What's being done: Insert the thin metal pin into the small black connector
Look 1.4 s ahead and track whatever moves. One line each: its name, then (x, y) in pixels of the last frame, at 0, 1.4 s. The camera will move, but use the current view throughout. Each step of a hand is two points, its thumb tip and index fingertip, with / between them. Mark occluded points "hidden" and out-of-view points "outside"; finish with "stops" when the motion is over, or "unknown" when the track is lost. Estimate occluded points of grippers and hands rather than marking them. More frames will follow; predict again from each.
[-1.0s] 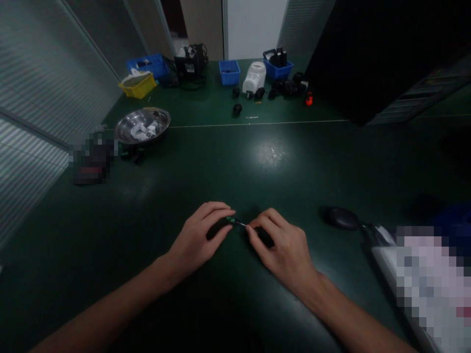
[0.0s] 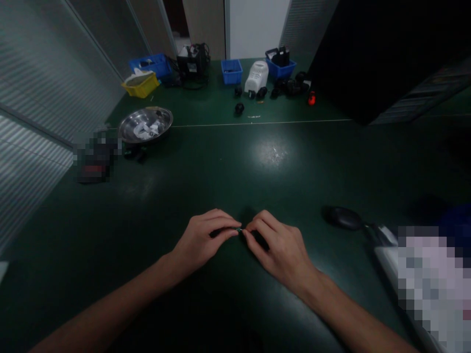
small black connector: (223, 231) (235, 220)
left hand: (235, 233)/(243, 226) (230, 213)/(235, 210)

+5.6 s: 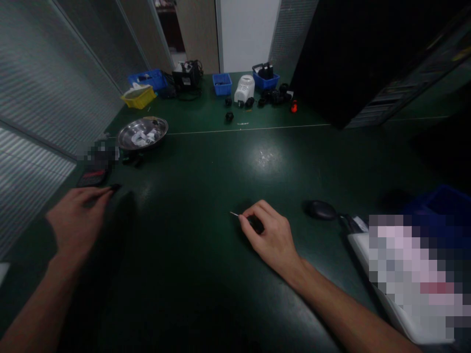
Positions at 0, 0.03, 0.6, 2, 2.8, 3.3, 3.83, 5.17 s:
small black connector: (112, 188) (131, 186) (226, 213) (220, 220) (217, 221) (225, 214) (224, 213) hidden
left hand: (109, 193)/(108, 192) (127, 195)/(126, 191) (225, 219)/(235, 205) (230, 222)/(236, 217) (229, 223)/(236, 219) (224, 208)/(231, 208) (227, 221)/(232, 215) unknown

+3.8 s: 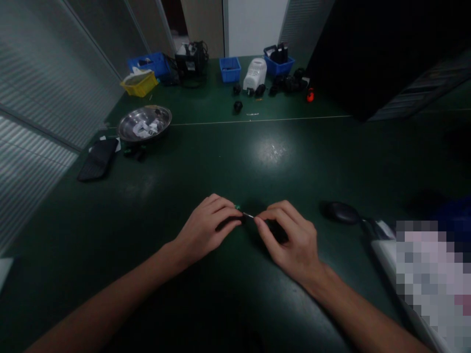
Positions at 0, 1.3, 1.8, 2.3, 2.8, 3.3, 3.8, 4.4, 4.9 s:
small black connector: (235, 214) hidden hidden (67, 197) (236, 218) (227, 218) (226, 220) (227, 226) (228, 221)
thin metal pin tool with black handle: (263, 222) (261, 226) (260, 229) (260, 235) (258, 238) (258, 225) (256, 226) (246, 235) (261, 226)
right hand: (262, 221)/(259, 222) (256, 225)/(253, 223) (258, 228)/(254, 227) (257, 233)/(253, 233) (253, 238)/(246, 232) (256, 225)/(254, 223) (254, 226)/(250, 226) (244, 235)/(241, 234) (258, 226)/(257, 229)

